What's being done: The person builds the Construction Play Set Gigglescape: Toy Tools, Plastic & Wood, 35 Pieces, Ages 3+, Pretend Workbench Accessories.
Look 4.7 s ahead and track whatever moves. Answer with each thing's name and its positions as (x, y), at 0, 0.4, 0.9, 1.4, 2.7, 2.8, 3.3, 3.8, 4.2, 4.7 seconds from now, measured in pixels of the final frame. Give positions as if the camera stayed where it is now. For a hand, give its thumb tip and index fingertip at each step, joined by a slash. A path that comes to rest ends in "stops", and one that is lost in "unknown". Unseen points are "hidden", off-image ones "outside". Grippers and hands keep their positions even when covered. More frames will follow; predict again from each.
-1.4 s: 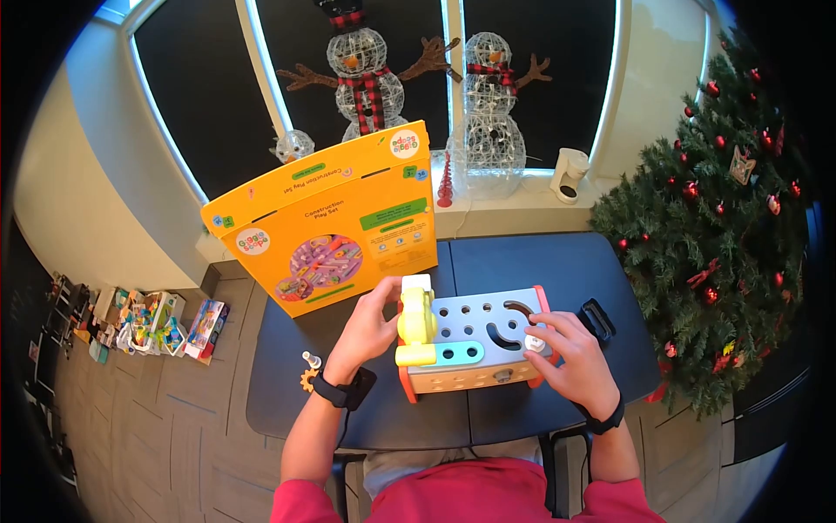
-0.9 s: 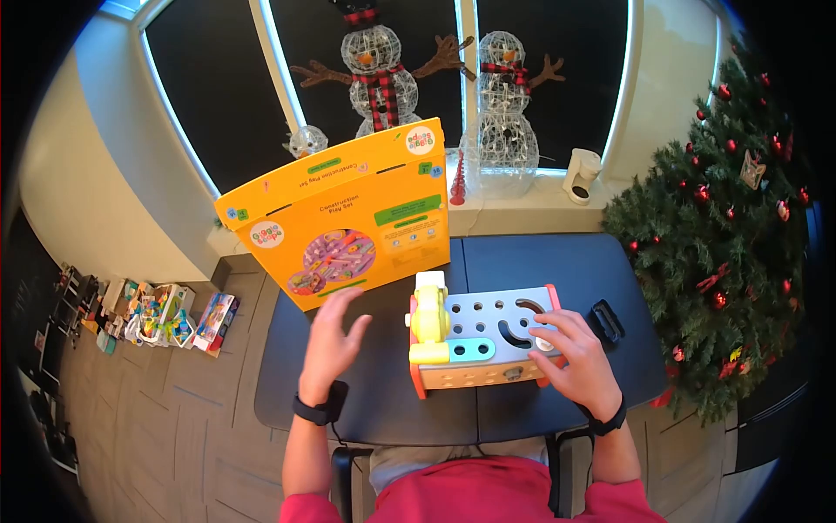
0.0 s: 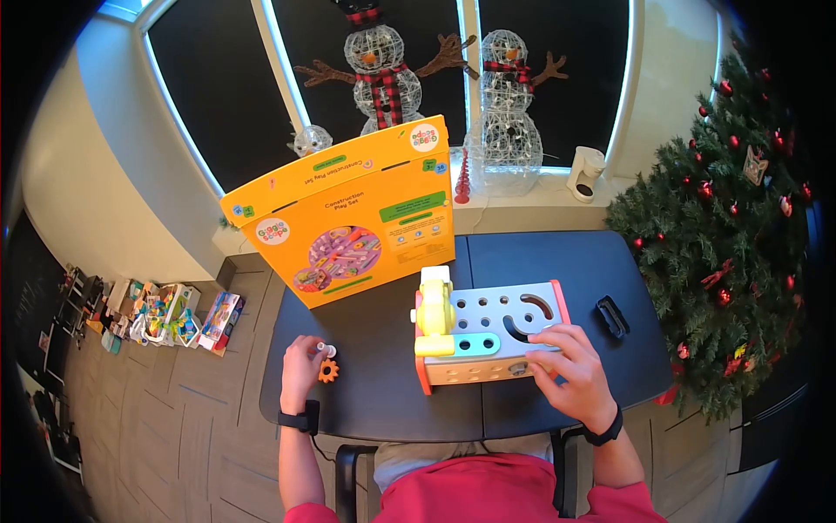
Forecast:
white toy bolt: (327, 350) (343, 360) (444, 408) (459, 405) (491, 391) (493, 391) (496, 396) (478, 409) (475, 396) (476, 392)
orange toy gear: (328, 371) (328, 371) (328, 371) (328, 371) (321, 373) (324, 372) (371, 373) (463, 388) (474, 381) (476, 377)
left hand: (325, 351)/(321, 341) (335, 366)/(335, 353) (424, 407)/(434, 391) (406, 389)/(410, 358) (323, 382)/(312, 366) (323, 378)/(314, 365) (363, 369)/(360, 359) (448, 388)/(448, 377) (459, 386)/(460, 373) (464, 382)/(462, 372)
right hand: (534, 362)/(535, 353) (510, 387)/(507, 373) (465, 427)/(440, 390) (472, 423)/(454, 404) (497, 410)/(488, 389) (499, 410)/(491, 390) (502, 413)/(493, 395) (486, 425)/(474, 408) (480, 410)/(473, 392) (477, 402)/(475, 382)

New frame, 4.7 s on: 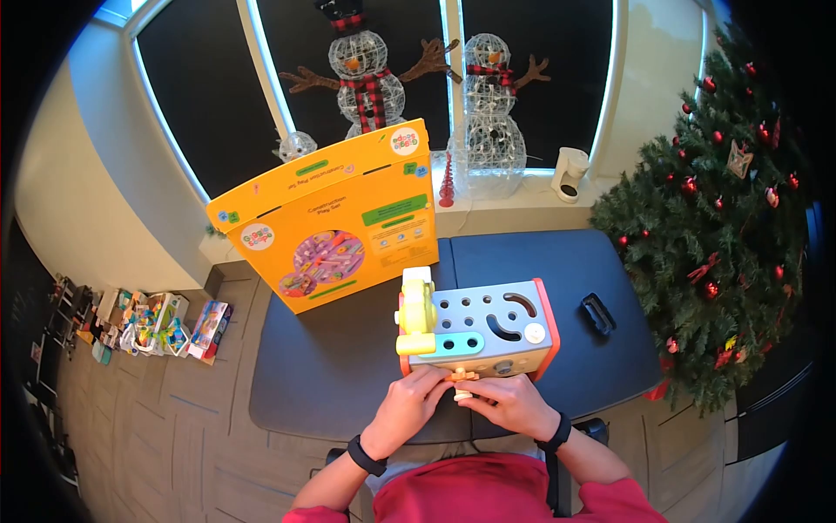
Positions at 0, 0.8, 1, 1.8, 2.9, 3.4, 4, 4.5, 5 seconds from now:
white toy bolt: (462, 391) (461, 387) (461, 388) (462, 383) (460, 383) (477, 370) (495, 337) stops
orange toy gear: (461, 377) (460, 373) (460, 373) (460, 371) (459, 371) (472, 360) (486, 334) stops
toy workbench with yellow saw: (474, 332) (474, 332) (473, 330) (474, 331) (475, 331) (475, 320) (468, 301) stops
left hand: (449, 382)/(447, 372) (428, 382)/(410, 353) (440, 395)/(407, 336) (450, 393)/(406, 334) (404, 374)/(401, 345) (421, 372)/(415, 340) (431, 327)/(413, 308) (406, 308)/(414, 263) (402, 311)/(415, 263)
right hand: (464, 401)/(461, 381) (462, 400)/(488, 382) (464, 400)/(489, 378) (472, 387)/(491, 341) (596, 299)/(600, 277) (612, 278)/(615, 260) (520, 316)/(514, 299) (501, 318)/(493, 308) (502, 349)/(492, 346)

